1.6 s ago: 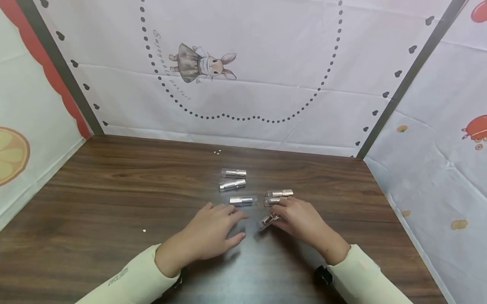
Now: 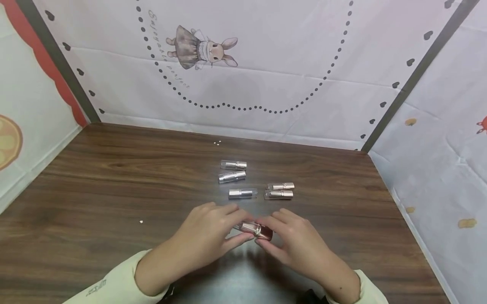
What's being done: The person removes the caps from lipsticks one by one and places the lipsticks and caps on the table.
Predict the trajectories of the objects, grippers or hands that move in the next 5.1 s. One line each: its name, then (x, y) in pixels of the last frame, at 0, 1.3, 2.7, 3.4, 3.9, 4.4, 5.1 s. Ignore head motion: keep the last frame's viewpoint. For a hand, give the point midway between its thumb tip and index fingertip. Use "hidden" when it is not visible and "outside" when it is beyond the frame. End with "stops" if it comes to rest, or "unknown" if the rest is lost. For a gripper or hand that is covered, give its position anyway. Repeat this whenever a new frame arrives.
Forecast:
right hand: (245, 232) (247, 234) (245, 241) (245, 239) (246, 239) (250, 236) (255, 230)

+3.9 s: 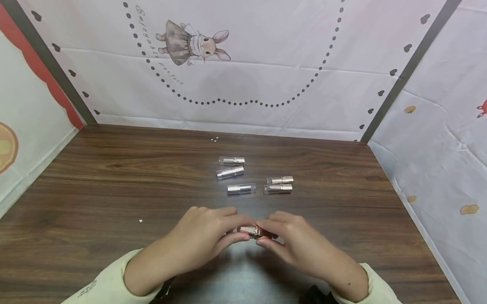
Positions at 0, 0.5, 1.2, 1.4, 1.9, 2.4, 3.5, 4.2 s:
rose-gold lipstick: (257, 231) (260, 227) (263, 223) (265, 222) (267, 209) (263, 201) (263, 210) (262, 210)
clear lipstick cap: (240, 230) (242, 226) (238, 220) (238, 219) (235, 208) (239, 196) (242, 212) (240, 213)
left hand: (244, 232) (242, 227) (236, 220) (234, 219) (231, 207) (232, 199) (233, 211) (229, 212)
right hand: (243, 235) (247, 232) (253, 226) (254, 223) (254, 213) (250, 204) (250, 217) (249, 217)

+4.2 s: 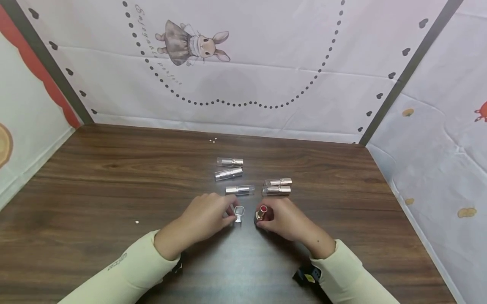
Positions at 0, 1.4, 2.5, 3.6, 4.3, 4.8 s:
rose-gold lipstick: (280, 191) (280, 191) (277, 195) (271, 199) (260, 217) (258, 220)
clear lipstick cap: (267, 191) (267, 191) (267, 195) (260, 193) (245, 211) (242, 214)
left hand: (227, 214) (228, 216) (224, 222) (234, 209) (241, 211) (240, 216)
right hand: (247, 219) (257, 203) (270, 195) (264, 201) (247, 219) (244, 222)

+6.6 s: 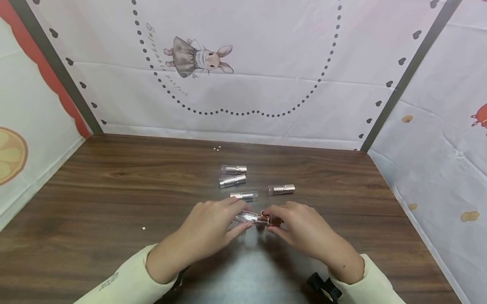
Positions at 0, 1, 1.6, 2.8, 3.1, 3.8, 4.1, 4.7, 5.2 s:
rose-gold lipstick: (266, 220) (267, 227) (267, 231) (266, 232) stops
clear lipstick cap: (245, 217) (244, 223) (242, 226) (243, 232) (243, 235) stops
left hand: (241, 217) (239, 223) (236, 228) (233, 233) (233, 234) (231, 235) stops
right hand: (255, 222) (257, 231) (258, 236) (257, 239) (256, 238) (256, 238) (257, 233) (270, 195) (271, 191)

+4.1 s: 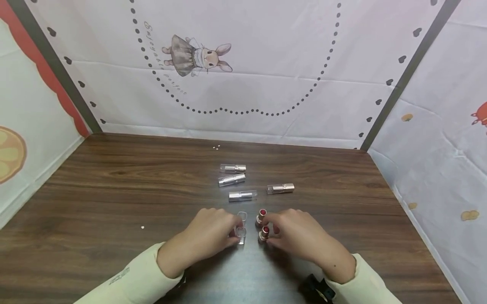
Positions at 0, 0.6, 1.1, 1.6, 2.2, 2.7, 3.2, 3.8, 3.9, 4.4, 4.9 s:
rose-gold lipstick: (284, 187) (280, 190) (279, 189) (278, 192) (277, 194) (271, 206) (261, 216) stops
clear lipstick cap: (272, 189) (270, 191) (271, 189) (269, 190) (265, 191) (256, 203) (246, 214) stops
left hand: (229, 236) (227, 236) (228, 236) (229, 236) (227, 238) (230, 224) (233, 216) (237, 217) stops
right hand: (256, 232) (269, 194) (270, 191) (270, 192) (265, 196) (258, 208) (248, 218) (246, 220) (247, 220) (249, 218) (250, 217)

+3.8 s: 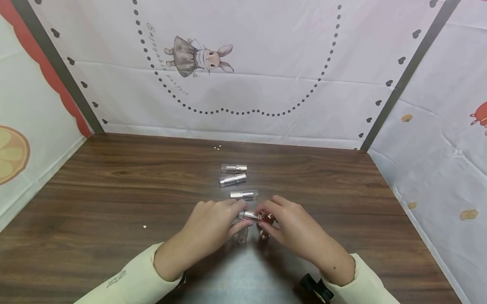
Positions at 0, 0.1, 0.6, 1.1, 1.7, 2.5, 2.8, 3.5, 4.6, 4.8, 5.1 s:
rose-gold lipstick: (261, 216) (261, 216) (262, 215) (262, 215) (265, 212) (275, 206) (273, 215) (268, 238) (267, 250) stops
clear lipstick cap: (246, 215) (246, 215) (246, 215) (245, 215) (244, 214) (243, 209) (240, 213) (239, 221) (244, 231) (245, 235) (246, 240)
left hand: (239, 216) (239, 217) (239, 216) (239, 217) (241, 216) (231, 208) (229, 214) (231, 222) (236, 232) (238, 237) (238, 241)
right hand: (248, 219) (248, 219) (251, 217) (252, 216) (255, 216) (264, 209) (263, 218) (260, 241) (259, 253) stops

